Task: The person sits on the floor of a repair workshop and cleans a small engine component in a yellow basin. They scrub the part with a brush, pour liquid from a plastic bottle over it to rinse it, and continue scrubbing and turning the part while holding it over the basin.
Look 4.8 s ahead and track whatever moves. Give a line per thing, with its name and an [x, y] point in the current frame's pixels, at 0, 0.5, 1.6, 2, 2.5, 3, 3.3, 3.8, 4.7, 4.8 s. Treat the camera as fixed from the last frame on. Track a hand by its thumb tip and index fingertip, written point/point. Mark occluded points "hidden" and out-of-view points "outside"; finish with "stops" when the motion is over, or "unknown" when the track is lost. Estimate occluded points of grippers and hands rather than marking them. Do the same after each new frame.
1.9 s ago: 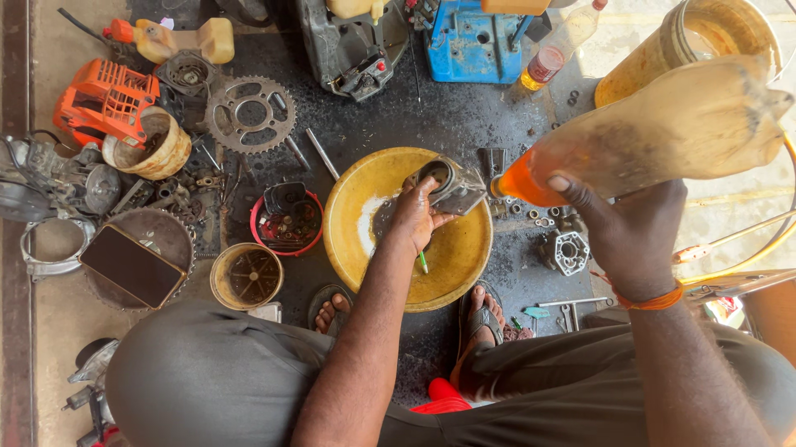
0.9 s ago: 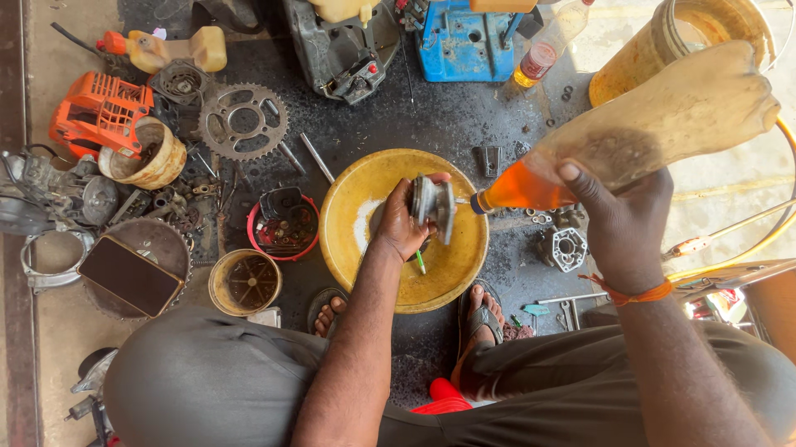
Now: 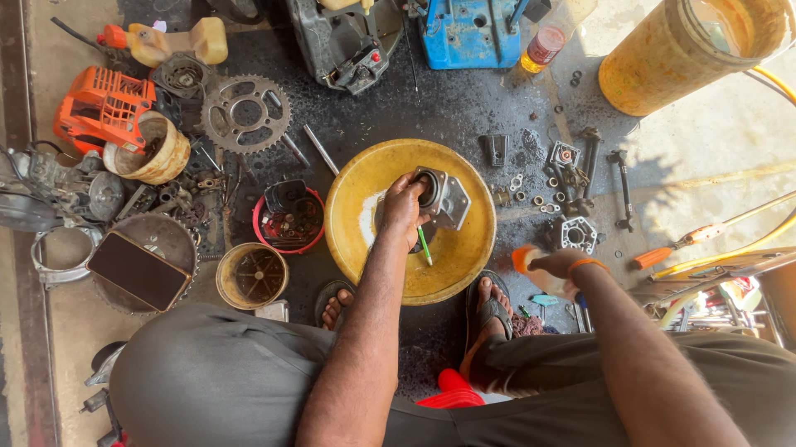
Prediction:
plastic bottle with blue cap and orange liquid: [545, 271] [530, 264] [534, 258] stops
silver metal gear cover with shaft: [440, 199] [425, 195] [407, 185] [395, 192] [415, 174] [212, 72] [126, 372] outside outside outside
left hand: [421, 179]/[424, 170] [400, 175]/[435, 177] [389, 171]/[418, 176] [374, 188]/[405, 193] [395, 164]/[413, 177] [131, 42]/[199, 56] [83, 385]/[83, 372] outside outside outside
right hand: [526, 268]/[549, 267] [520, 250]/[549, 252] [600, 203]/[601, 170] [590, 210]/[599, 171] [578, 209]/[587, 170] [409, 265]/[405, 235] [444, 292]/[442, 270] [450, 284]/[450, 266] [458, 265]/[459, 250] [450, 260]/[450, 245]

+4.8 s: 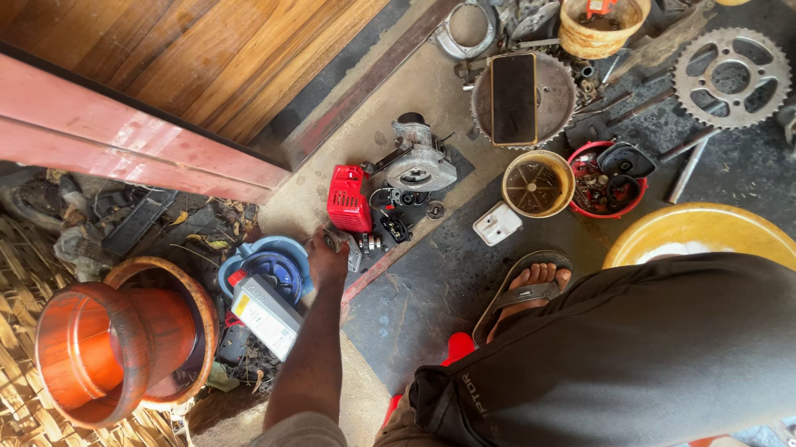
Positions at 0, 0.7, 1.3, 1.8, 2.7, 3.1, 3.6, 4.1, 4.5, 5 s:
left hand: [346, 243]/[316, 225] [485, 227]/[473, 203] outside [719, 317]/[737, 253] [655, 300]/[692, 236] outside outside [791, 222]/[746, 222] outside/[743, 220] [771, 226]/[712, 218]
right hand: [710, 388]/[706, 371] outside outside outside outside outside outside [766, 361]/[722, 355] [720, 378]/[697, 370] [675, 293]/[693, 322]

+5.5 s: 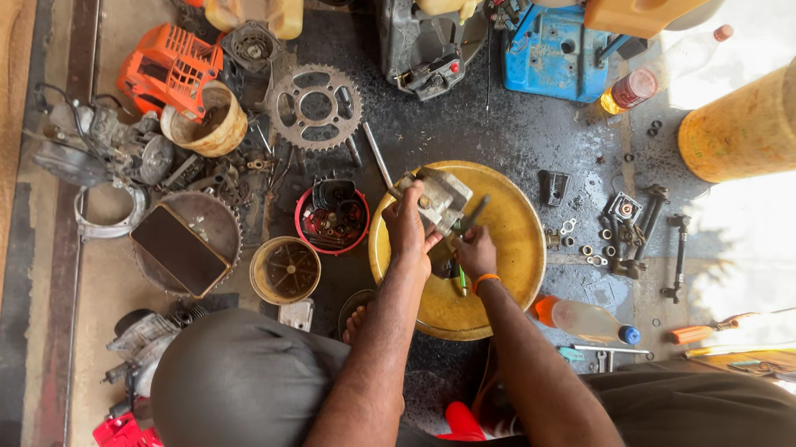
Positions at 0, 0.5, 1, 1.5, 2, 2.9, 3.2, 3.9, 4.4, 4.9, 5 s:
greasy hexagonal metal crankcase housing: [435, 201] [446, 207] [458, 226] [452, 228] [445, 224] [450, 217] [454, 217] [446, 212] [450, 209] [472, 217] [467, 217]
paintbrush with black handle: [463, 226] [510, 256] [512, 272] [490, 287] [489, 268] [499, 287] [485, 290] [473, 256] [488, 256] [526, 262] [523, 253]
left hand: [418, 187]/[407, 197] [438, 205]/[413, 190] [455, 206]/[435, 197] [441, 205]/[423, 203] [441, 202]/[423, 202] [450, 203]/[440, 193] [443, 195]/[438, 196] [421, 192]/[425, 189] [430, 194]/[434, 189] [462, 201]/[453, 186] [460, 204]/[449, 186]
right hand: [451, 237]/[467, 237] [484, 239]/[476, 240] [492, 254]/[490, 235] [477, 260]/[473, 240] [479, 252]/[475, 235] [470, 261]/[470, 237] [469, 263]/[462, 236] [467, 248]/[464, 239] [469, 250]/[468, 246] [497, 245]/[494, 229] [500, 241]/[498, 224]

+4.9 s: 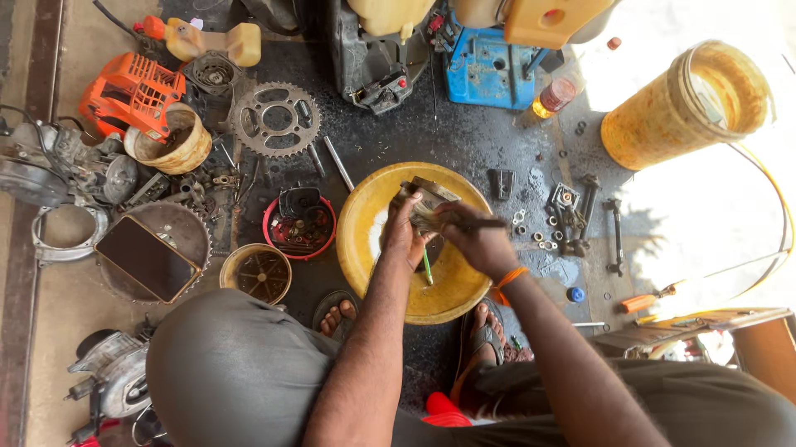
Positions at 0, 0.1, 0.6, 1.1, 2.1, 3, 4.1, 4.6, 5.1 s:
greasy hexagonal metal crankcase housing: [427, 205] [422, 205] [419, 204] [413, 203] [407, 202] [408, 212] [416, 204] [403, 200] [406, 204]
paintbrush with black handle: [470, 223] [467, 216] [450, 236] [437, 225] [453, 235] [440, 256] [468, 238] [453, 238] [454, 225]
left hand: [416, 191]/[408, 182] [414, 194]/[405, 183] [388, 178]/[398, 176] [387, 173]/[394, 175] [374, 179]/[386, 183] [376, 184]/[386, 193] [390, 180]/[409, 185] [376, 183]/[382, 186] [381, 185]/[389, 194]
right hand: [449, 223]/[445, 210] [452, 219]/[448, 205] [441, 233]/[432, 213] [439, 229]/[430, 212] [439, 226]/[433, 211] [435, 237]/[427, 220] [446, 227]/[442, 226] [433, 232]/[427, 230] [430, 227]/[428, 213]

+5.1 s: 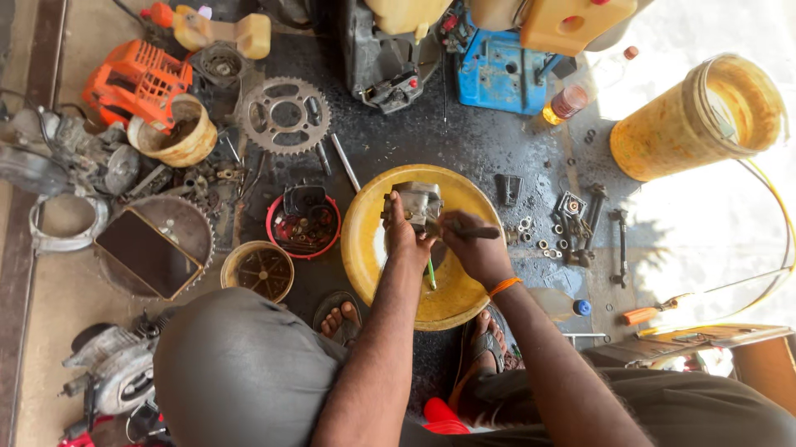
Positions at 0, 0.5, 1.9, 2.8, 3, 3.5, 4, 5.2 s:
greasy hexagonal metal crankcase housing: [415, 206] [428, 216] [432, 221] [407, 205] [405, 200] [400, 203] [422, 211] [426, 217]
paintbrush with black handle: [464, 231] [476, 217] [472, 231] [450, 251] [464, 245] [458, 244] [455, 239] [459, 257]
left hand: [391, 186]/[397, 195] [403, 191]/[423, 201] [409, 192]/[431, 209] [382, 185]/[400, 198] [379, 181]/[384, 189] [393, 189]/[371, 198] [417, 194]/[394, 198] [413, 197]/[418, 214]
right hand: [440, 232]/[438, 217] [458, 225]/[454, 210] [452, 229]/[449, 227] [452, 253]/[451, 244] [444, 245]/[443, 238] [445, 245]/[439, 240] [447, 239]/[446, 222] [450, 238]/[444, 224]

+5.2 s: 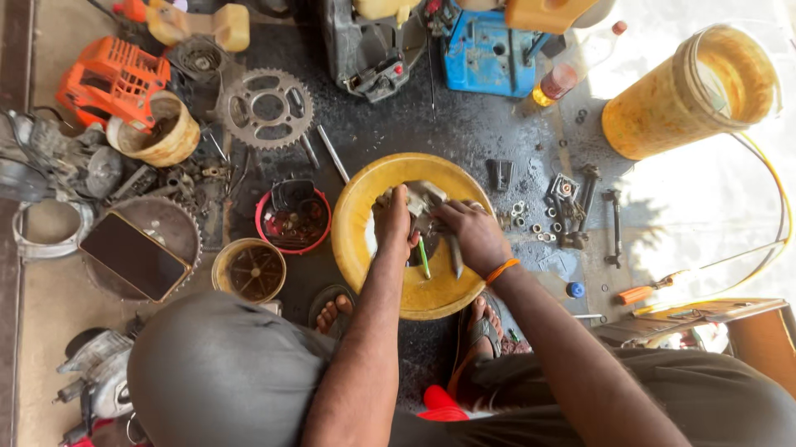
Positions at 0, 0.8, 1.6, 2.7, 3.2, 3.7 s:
greasy hexagonal metal crankcase housing: [417, 205] [411, 202] [413, 172] [417, 197] [415, 203] [424, 210]
paintbrush with black handle: [450, 243] [470, 232] [405, 266] [458, 251] [456, 246] [483, 222]
left hand: [403, 185]/[409, 203] [394, 186]/[388, 198] [408, 162]/[399, 155] [405, 181]/[401, 180] [411, 184]/[403, 181] [426, 189]/[428, 188]
right hand: [441, 225]/[434, 211] [465, 228]/[453, 215] [409, 266]/[406, 267] [447, 236]/[438, 223] [444, 231]/[437, 221] [456, 216]/[452, 215]

